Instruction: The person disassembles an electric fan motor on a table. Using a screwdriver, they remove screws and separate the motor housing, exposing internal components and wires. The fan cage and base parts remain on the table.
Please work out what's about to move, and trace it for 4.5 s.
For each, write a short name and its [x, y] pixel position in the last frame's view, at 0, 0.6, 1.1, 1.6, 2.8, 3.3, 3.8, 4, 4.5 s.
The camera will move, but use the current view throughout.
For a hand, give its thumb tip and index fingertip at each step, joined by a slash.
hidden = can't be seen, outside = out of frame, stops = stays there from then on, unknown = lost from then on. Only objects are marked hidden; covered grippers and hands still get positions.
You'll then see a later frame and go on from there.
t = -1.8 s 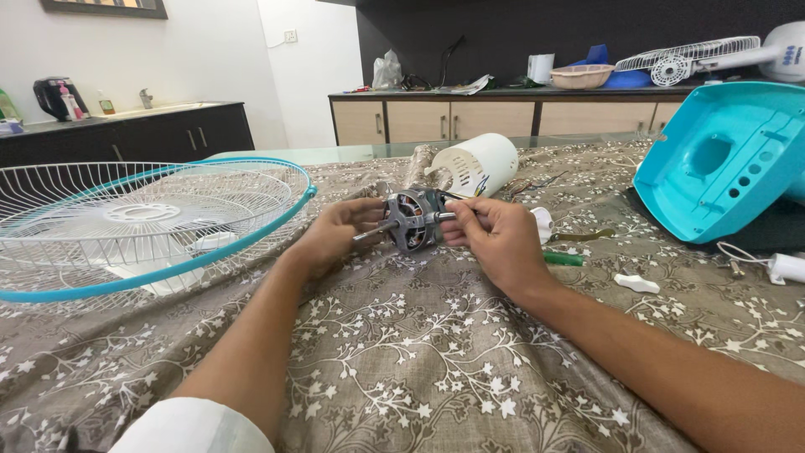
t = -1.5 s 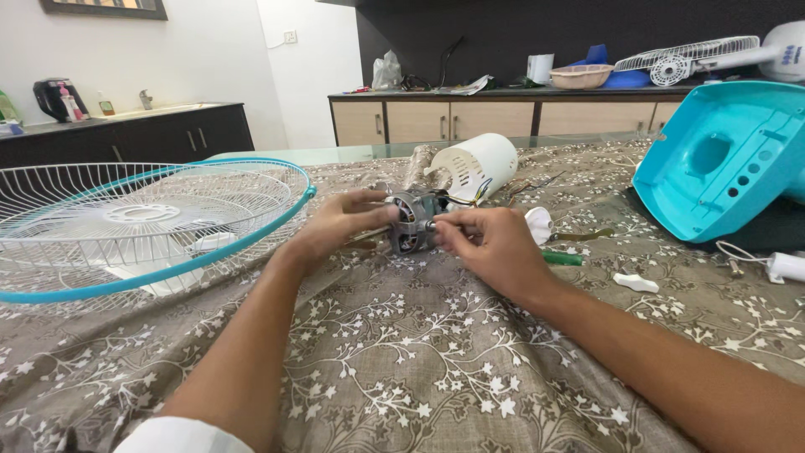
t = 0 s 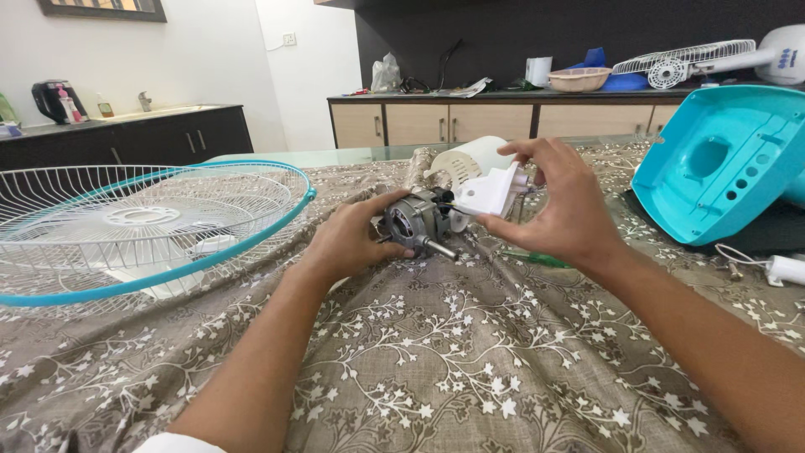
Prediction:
grey metal fan motor: [416, 221] [409, 214] [400, 208] stops
white plastic bracket: [491, 193] [470, 208] [455, 229] [444, 240] [444, 241] [435, 241] [425, 243] stops
left hand: [407, 263]/[401, 194] [391, 245]/[386, 187] [396, 240]/[376, 184] [396, 240]/[376, 184] [396, 241]/[375, 184] [396, 240]/[374, 185] stops
right hand: [484, 223]/[507, 157] [470, 243]/[488, 151] [452, 268]/[459, 165] [430, 282]/[446, 179] [431, 284]/[450, 183] [416, 282]/[442, 181] [449, 251]/[447, 180] [456, 255]/[448, 181] [483, 251]/[472, 234]

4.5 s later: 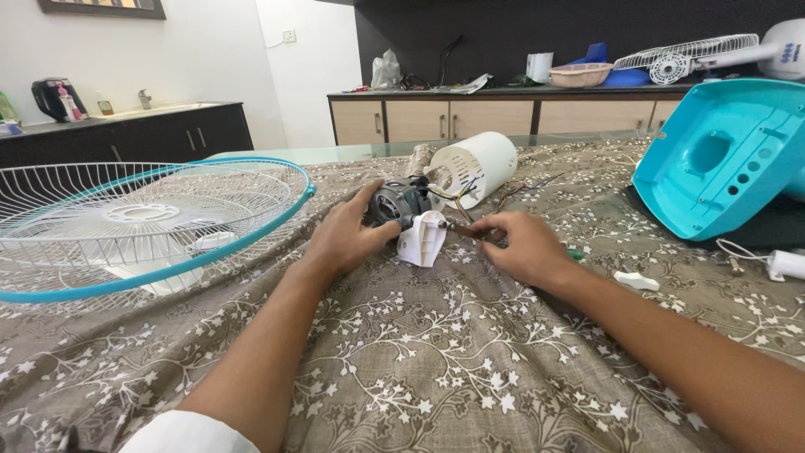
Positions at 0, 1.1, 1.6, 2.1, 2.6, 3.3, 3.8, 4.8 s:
white plastic bracket: [423, 238] [438, 239] [439, 238] [439, 238] [439, 240] [439, 239] [446, 249] [444, 247]
small metal screw: hidden hidden hidden hidden hidden [604, 218] [502, 212] [467, 239]
left hand: [394, 232]/[376, 179] [449, 241]/[398, 180] [449, 242]/[399, 181] [450, 243]/[400, 181] [448, 244]/[399, 183] [455, 245]/[400, 182] [465, 230]/[408, 181] [456, 219]/[402, 183]
right hand: [482, 248]/[472, 231] [591, 228]/[591, 224] [662, 258]/[652, 251] [652, 255]/[658, 253] [660, 254]/[663, 247] [612, 217]/[611, 213] [518, 212]/[512, 206] [474, 241]/[484, 216]

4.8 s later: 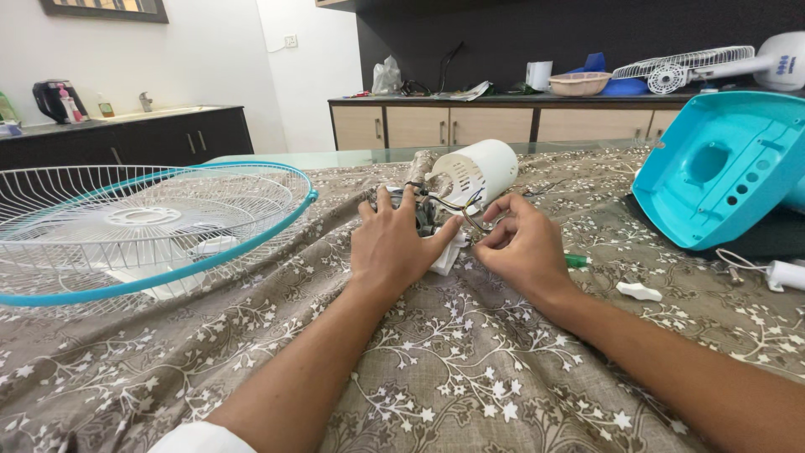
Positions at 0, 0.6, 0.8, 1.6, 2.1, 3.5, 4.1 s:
small metal screw: [469, 245] [465, 246] [464, 245] [467, 243] [469, 242] [465, 227] [469, 228]
left hand: [459, 225]/[405, 188] [462, 222]/[405, 191] [462, 222]/[404, 191] [463, 222]/[403, 192] [449, 216]/[404, 185] [401, 242]/[403, 189] [403, 240]/[408, 186]
right hand: [477, 247]/[487, 222] [476, 249]/[483, 223] [474, 248]/[484, 221] [477, 248]/[487, 220] [476, 245]/[485, 217] [474, 230]/[467, 227] [470, 235]/[471, 225]

